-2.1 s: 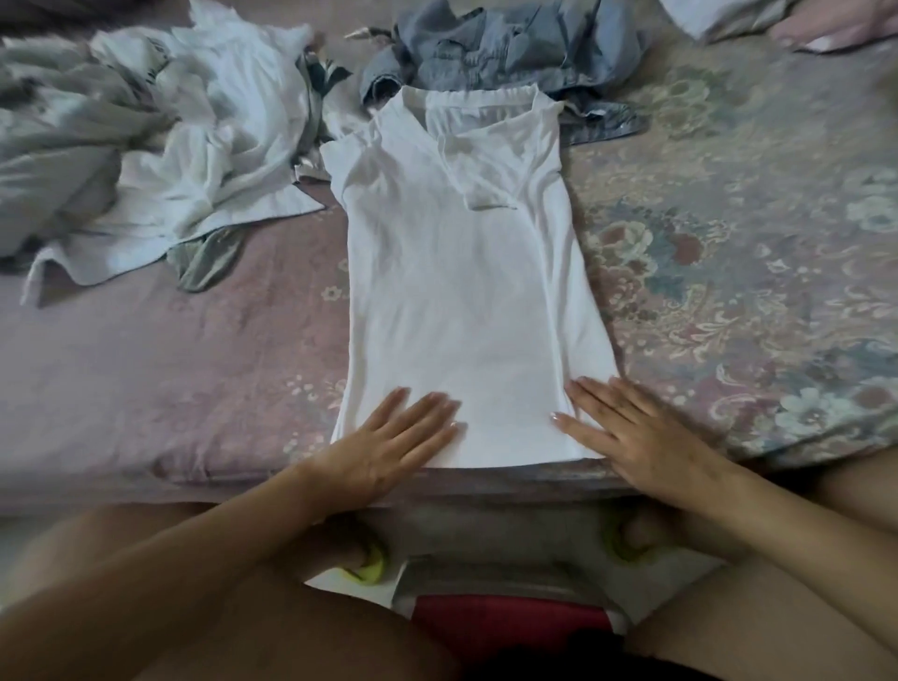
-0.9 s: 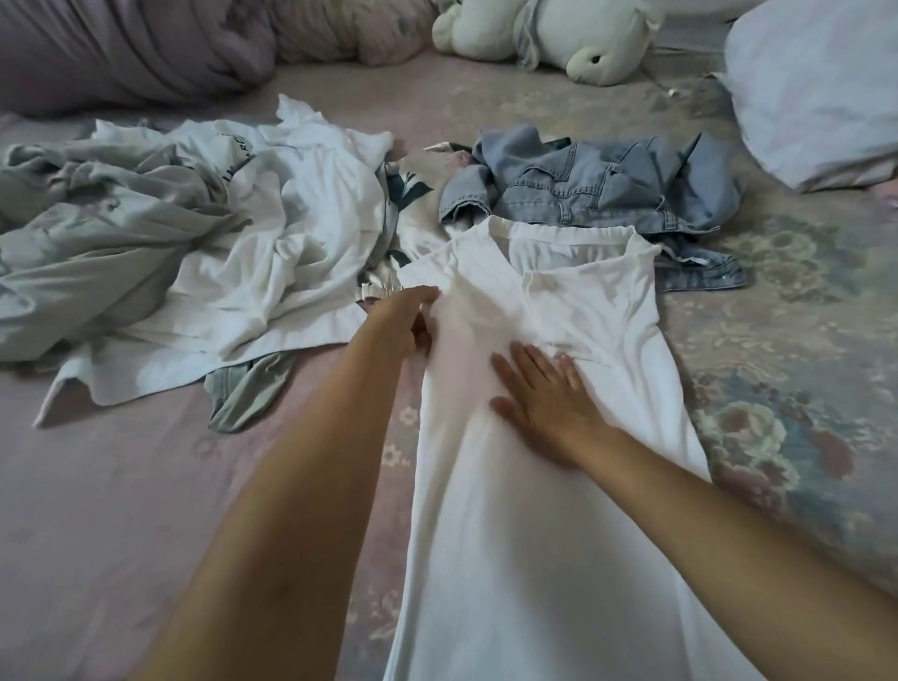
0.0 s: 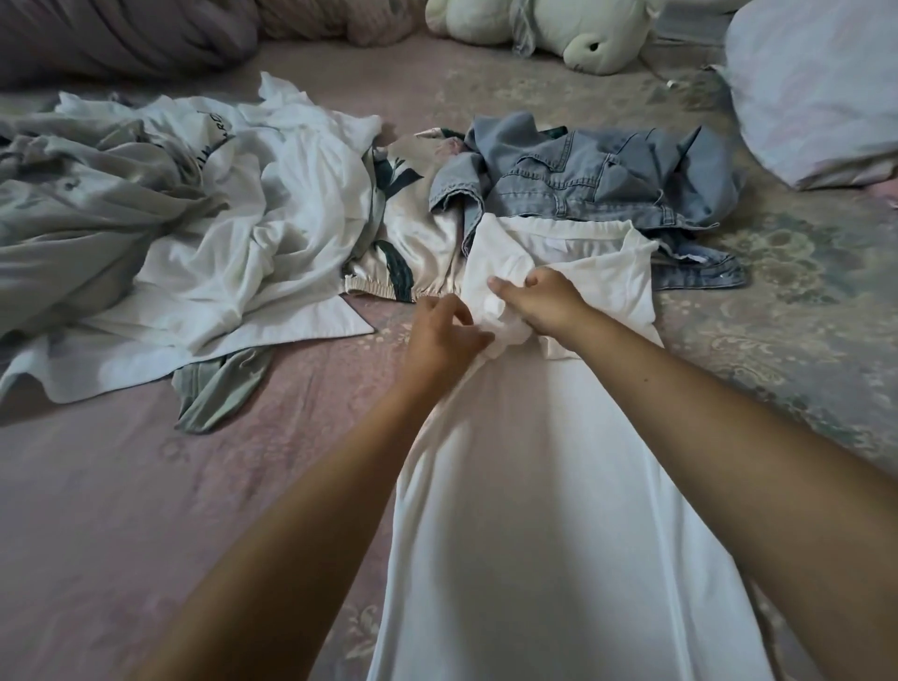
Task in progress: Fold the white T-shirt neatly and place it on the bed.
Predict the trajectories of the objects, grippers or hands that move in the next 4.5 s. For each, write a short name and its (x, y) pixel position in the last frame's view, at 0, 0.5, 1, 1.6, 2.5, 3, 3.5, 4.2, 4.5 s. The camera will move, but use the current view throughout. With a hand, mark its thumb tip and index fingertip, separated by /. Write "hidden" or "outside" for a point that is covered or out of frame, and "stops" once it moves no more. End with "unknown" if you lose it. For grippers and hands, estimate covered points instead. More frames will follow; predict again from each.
white T-shirt: (550, 456) (531, 450) (530, 438) (548, 423) (548, 408) (571, 423) (581, 490) (602, 511) (603, 506)
left hand: (484, 338)/(468, 329) (402, 290)/(392, 297) (434, 311)/(407, 259) (472, 254)/(507, 241) (461, 256)/(452, 251) (490, 267)/(471, 226) (493, 640)/(469, 584) outside outside
right hand: (492, 277)/(515, 299) (455, 224)/(449, 235) (462, 206)/(430, 214) (564, 263)/(558, 282) (570, 255)/(570, 271) (560, 268)/(582, 237) (606, 589)/(598, 513) outside outside/(700, 676)

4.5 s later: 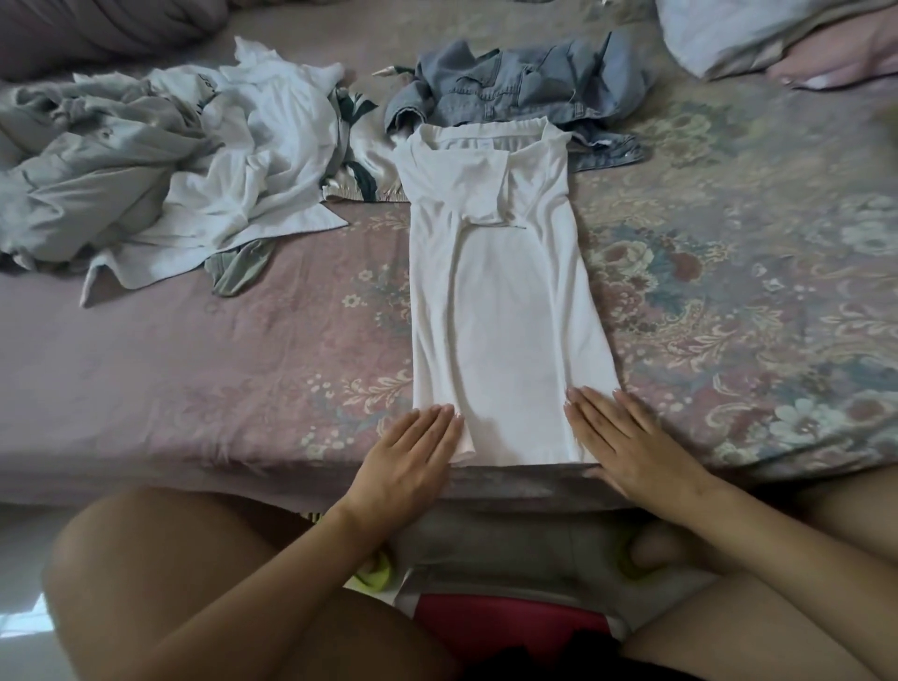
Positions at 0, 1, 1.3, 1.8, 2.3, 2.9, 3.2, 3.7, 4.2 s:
white T-shirt: (505, 295) (507, 322) (500, 320) (491, 271) (492, 285) (486, 250) (486, 100) outside (477, 67)
left hand: (439, 454)/(450, 422) (436, 328)/(446, 333) (418, 309)/(411, 325) (396, 199)/(401, 209) (384, 209)/(380, 216) (401, 175)/(404, 172) (367, 45)/(371, 32) outside outside
right hand: (582, 457)/(576, 394) (579, 324)/(579, 331) (584, 293)/(596, 317) (559, 177)/(556, 179) (546, 186)/(556, 199) (561, 157)/(558, 140) outside outside outside

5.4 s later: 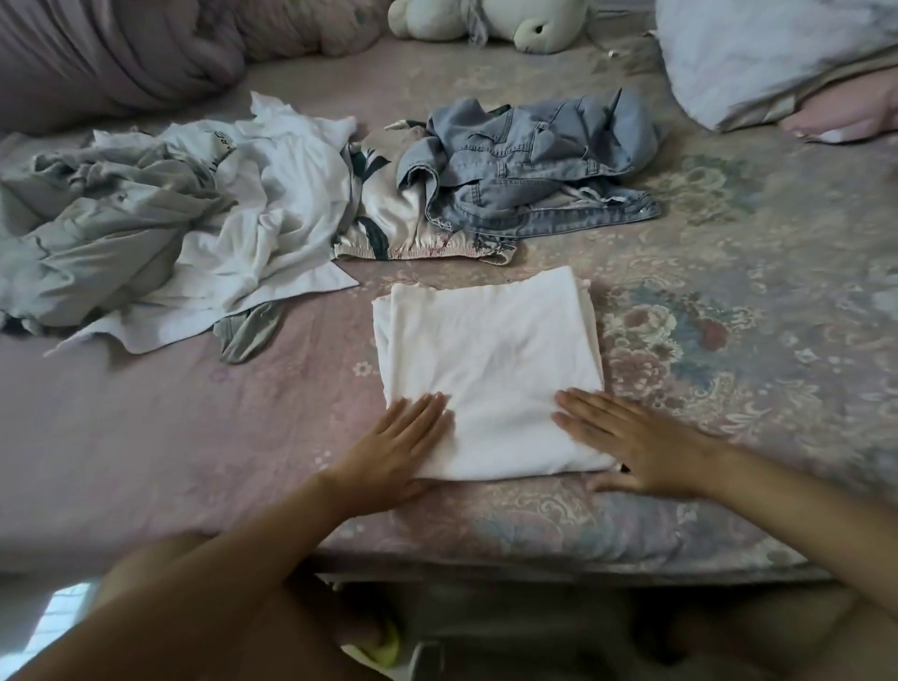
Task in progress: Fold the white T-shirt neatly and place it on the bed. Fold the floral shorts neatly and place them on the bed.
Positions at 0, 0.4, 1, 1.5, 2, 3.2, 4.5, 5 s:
white T-shirt: (491, 376) (495, 409) (492, 399) (488, 407) (491, 414) outside outside outside
left hand: (441, 477)/(448, 413) (408, 477)/(404, 484) (371, 376)/(380, 396) (418, 381)/(402, 348) (473, 415)/(462, 375) (809, 242)/outside (551, 314)/(517, 308) (464, 327)/(445, 295)
right hand: (580, 478)/(556, 407) (611, 455)/(603, 469) (594, 344)/(604, 371) (548, 359)/(557, 322) (520, 392)/(524, 344) outside (614, 336)/(619, 300) (484, 272)/(490, 236)

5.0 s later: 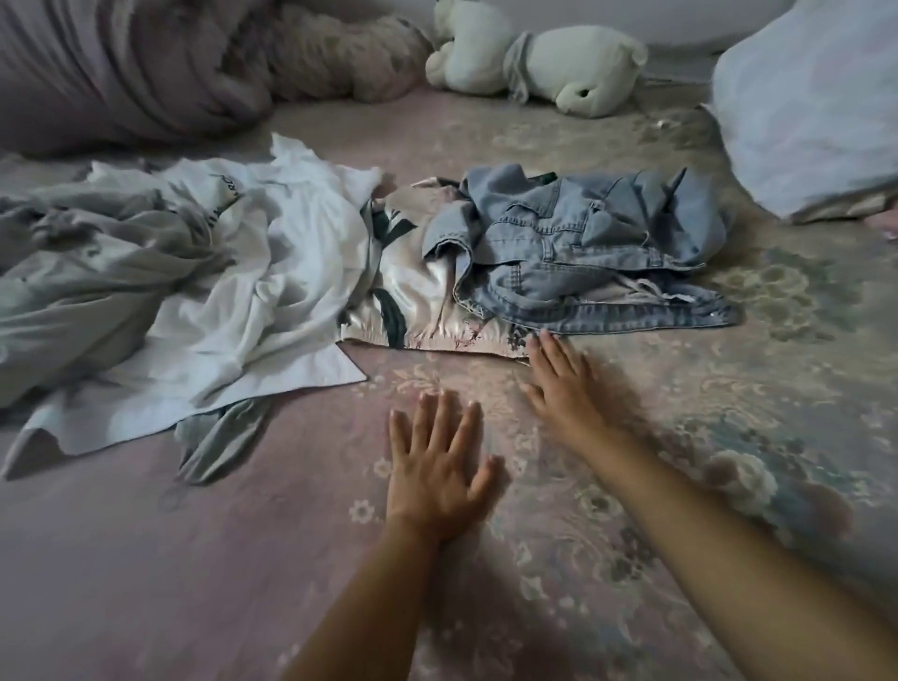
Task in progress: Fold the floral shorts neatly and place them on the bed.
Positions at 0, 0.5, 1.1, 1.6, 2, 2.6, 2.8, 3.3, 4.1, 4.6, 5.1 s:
floral satin shorts: (414, 281) (445, 347) (535, 354) (511, 423) (566, 380) (622, 155) (580, 232) (574, 309) (557, 244) hidden hidden
left hand: (492, 454)/(469, 403) (488, 460)/(461, 402) (498, 340)/(474, 345) (469, 539)/(450, 519) (473, 304)/(491, 338) unknown
right hand: (520, 377)/(529, 332) (628, 491)/(596, 476) (757, 336)/(757, 353) (782, 517)/(735, 465) (858, 393)/(870, 373) unknown

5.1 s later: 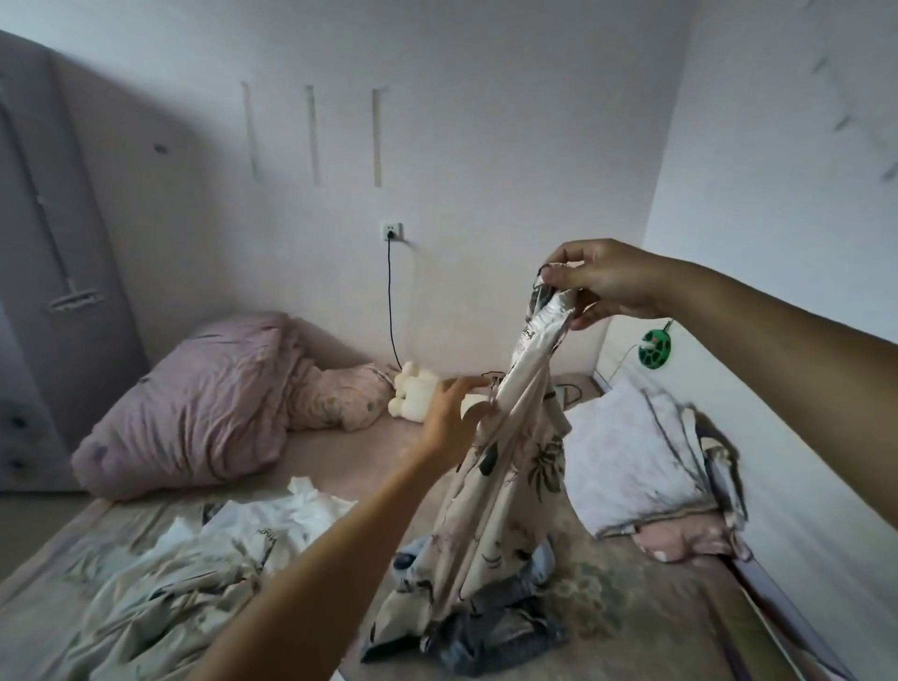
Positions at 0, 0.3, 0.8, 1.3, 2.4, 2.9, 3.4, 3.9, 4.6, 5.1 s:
floral satin shorts: (491, 484) (512, 472) (516, 461) (514, 364) (460, 392) (483, 359) (480, 363) (463, 352) (480, 338) (469, 368)
left hand: (484, 406)/(487, 387) (524, 375)/(525, 338) (525, 364)/(517, 361) (448, 169)/(433, 161) (343, 206)/(331, 207) (345, 156)/(342, 168) (338, 168)/(334, 167) (309, 164)/(315, 153) (337, 166)/(325, 163) (357, 218)/(305, 229)
right hand: (540, 278)/(543, 286) (576, 253)/(581, 258) (618, 224)/(624, 231) (635, 149)/(632, 147) (594, 241)/(604, 249) (594, 204)/(599, 213) (570, 231)/(568, 214) (603, 225)/(596, 226) (601, 200)/(598, 195) (572, 230)/(568, 252)

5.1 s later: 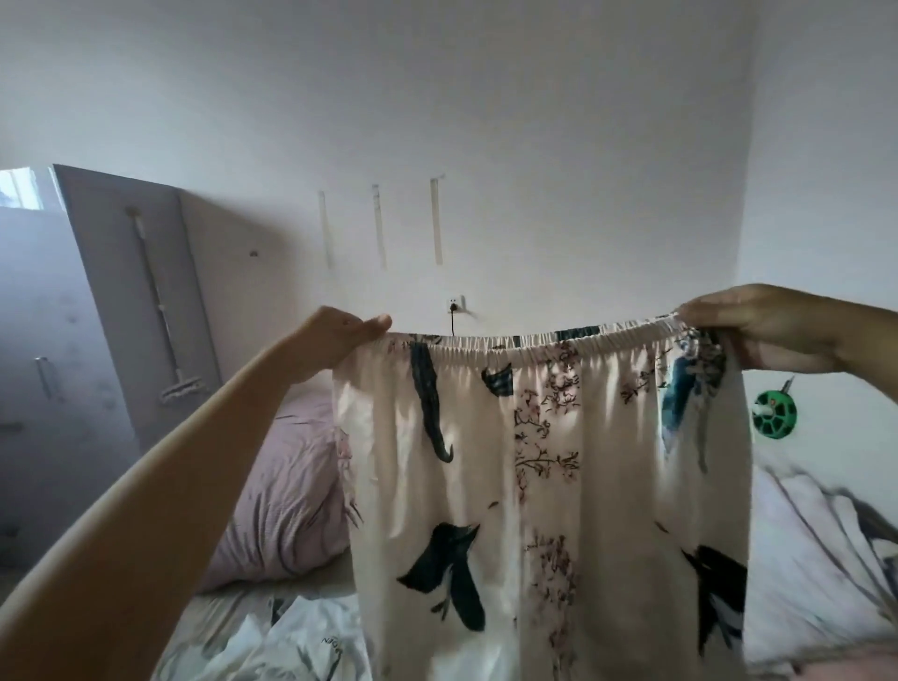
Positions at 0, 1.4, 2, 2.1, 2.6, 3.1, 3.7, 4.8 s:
floral satin shorts: (544, 498) (578, 591) (557, 485) (558, 469) (544, 364) (544, 378) (511, 432) (464, 544)
left hand: (404, 322)/(350, 340) (541, 490)/(534, 463) (496, 343)/(495, 322) (493, 319)/(488, 304) (482, 187)/(463, 213) (461, 202)/(461, 206) (451, 312)/(442, 313) (420, 497)/(411, 497)
right hand: (663, 318)/(659, 340) (610, 401)/(582, 385) (648, 300)/(633, 288) (646, 290)/(631, 282) (644, 162)/(642, 165) (633, 189)/(625, 193) (568, 306)/(564, 295) (531, 489)/(528, 478)

